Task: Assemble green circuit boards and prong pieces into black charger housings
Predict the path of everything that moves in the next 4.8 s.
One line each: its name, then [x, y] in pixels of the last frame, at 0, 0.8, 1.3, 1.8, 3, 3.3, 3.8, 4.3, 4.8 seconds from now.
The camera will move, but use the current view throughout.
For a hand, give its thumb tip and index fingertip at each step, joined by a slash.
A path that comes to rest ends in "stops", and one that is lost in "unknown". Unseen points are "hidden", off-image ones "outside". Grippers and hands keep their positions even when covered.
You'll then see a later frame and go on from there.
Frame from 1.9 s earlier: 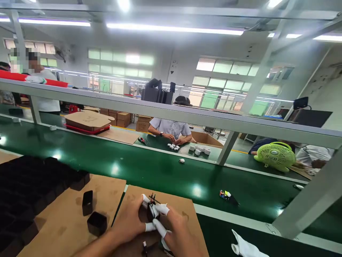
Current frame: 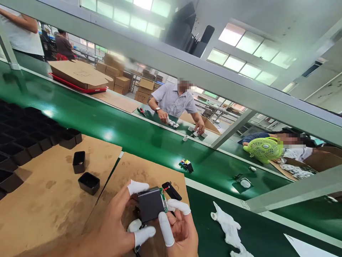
black charger housing: [150, 205] [147, 231] [138, 188] [135, 184] [136, 186] [136, 185] [150, 230] [147, 235] [146, 235]
green circuit board with prong cap: [164, 201] [168, 232] [194, 201] [172, 193] [174, 196] stops
green circuit board with prong cap: [170, 193] [170, 193] [170, 193] [170, 193] [151, 205] [158, 211] [178, 233] [163, 233] [159, 231]
left hand: [147, 225]/[144, 187] outside/[162, 225] [143, 197]/[138, 180] [143, 191]/[135, 181] [142, 194]/[136, 182] [143, 193]/[136, 182] [155, 252]/[155, 209] outside/[161, 214] outside/[161, 213]
right hand: [160, 210]/[168, 204] [160, 256]/[161, 213] [184, 198]/[190, 200] [158, 214]/[158, 197] [154, 215]/[150, 201] [156, 217]/[158, 211] outside/[176, 211] outside/[165, 227] outside/[160, 223]

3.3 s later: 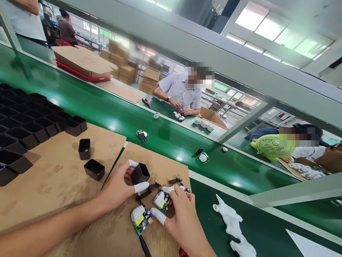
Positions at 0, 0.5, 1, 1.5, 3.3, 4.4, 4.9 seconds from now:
black charger housing: [140, 175] [154, 218] [152, 223] [150, 223] [155, 226] [149, 226] [150, 225]
green circuit board with prong cap: [162, 201] [183, 225] [168, 230] [164, 227] [183, 229] hidden [161, 226]
left hand: [147, 183]/[140, 172] [158, 238]/[160, 199] [158, 245]/[167, 204] [159, 244]/[166, 203] outside/[161, 207] [159, 255]/[163, 214] outside/[164, 216]
right hand: [159, 206]/[162, 200] [188, 251]/[181, 202] outside/[170, 217] [155, 246]/[166, 213] [175, 243]/[175, 197] unknown

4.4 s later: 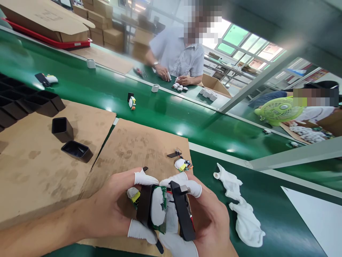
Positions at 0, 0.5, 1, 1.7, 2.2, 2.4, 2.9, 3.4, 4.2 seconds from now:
green circuit board with prong cap: hidden [159, 207] [155, 203] [153, 200] [155, 212] [170, 228] [165, 223] [159, 218] [155, 215]
left hand: [159, 235]/[161, 194] [162, 240]/[163, 196] [155, 218]/[160, 186] [152, 208]/[162, 182] [149, 220]/[156, 196] [151, 219]/[157, 193] [153, 225]/[160, 192] [150, 221]/[160, 192] [149, 221]/[158, 194]

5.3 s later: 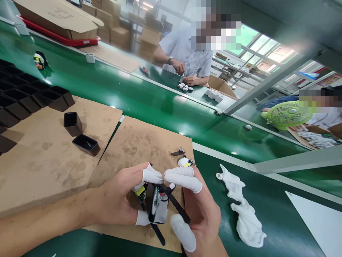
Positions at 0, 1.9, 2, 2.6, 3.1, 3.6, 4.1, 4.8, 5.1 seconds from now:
black charger housing: [157, 204] outside outside hidden hidden hidden hidden hidden hidden
left hand: [156, 213]/[163, 190] outside outside unknown

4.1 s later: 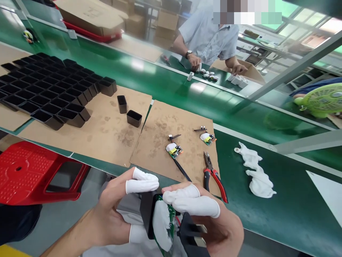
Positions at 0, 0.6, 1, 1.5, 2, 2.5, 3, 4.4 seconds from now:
black charger housing: [149, 215] [145, 213] [145, 213] [148, 208] [160, 195] [190, 149] [187, 134] [184, 133]
green circuit board with prong cap: [165, 226] [155, 217] [152, 212] [153, 205] [164, 193] [193, 149] [189, 134] [187, 133]
left hand: [160, 234]/[158, 186] [155, 231]/[154, 185] [156, 236]/[155, 185] [157, 225]/[156, 185] [167, 213]/[167, 175] [187, 165]/[196, 135] [184, 145]/[189, 126] [181, 142]/[185, 124]
right hand: [177, 224]/[175, 207] [176, 214]/[163, 204] [148, 211]/[155, 200] [142, 220]/[150, 179] [168, 193]/[163, 176] [199, 147]/[197, 136] [182, 140]/[191, 122] [182, 138]/[194, 130]

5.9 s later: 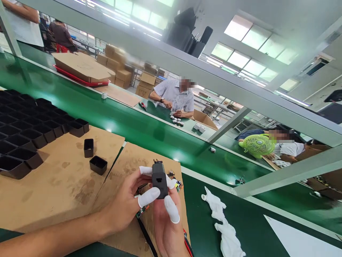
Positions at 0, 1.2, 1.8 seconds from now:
black charger housing: [159, 181] [133, 172] [135, 174]
green circuit board with prong cap: [158, 163] [134, 159] [135, 162]
thin black pry tool: [147, 237] [147, 237] [150, 230]
left hand: [162, 190]/[159, 179] [137, 178]/[129, 167] [139, 182]/[134, 172]
right hand: [166, 196]/[162, 177] [151, 199]/[154, 203] [165, 239]/[162, 236]

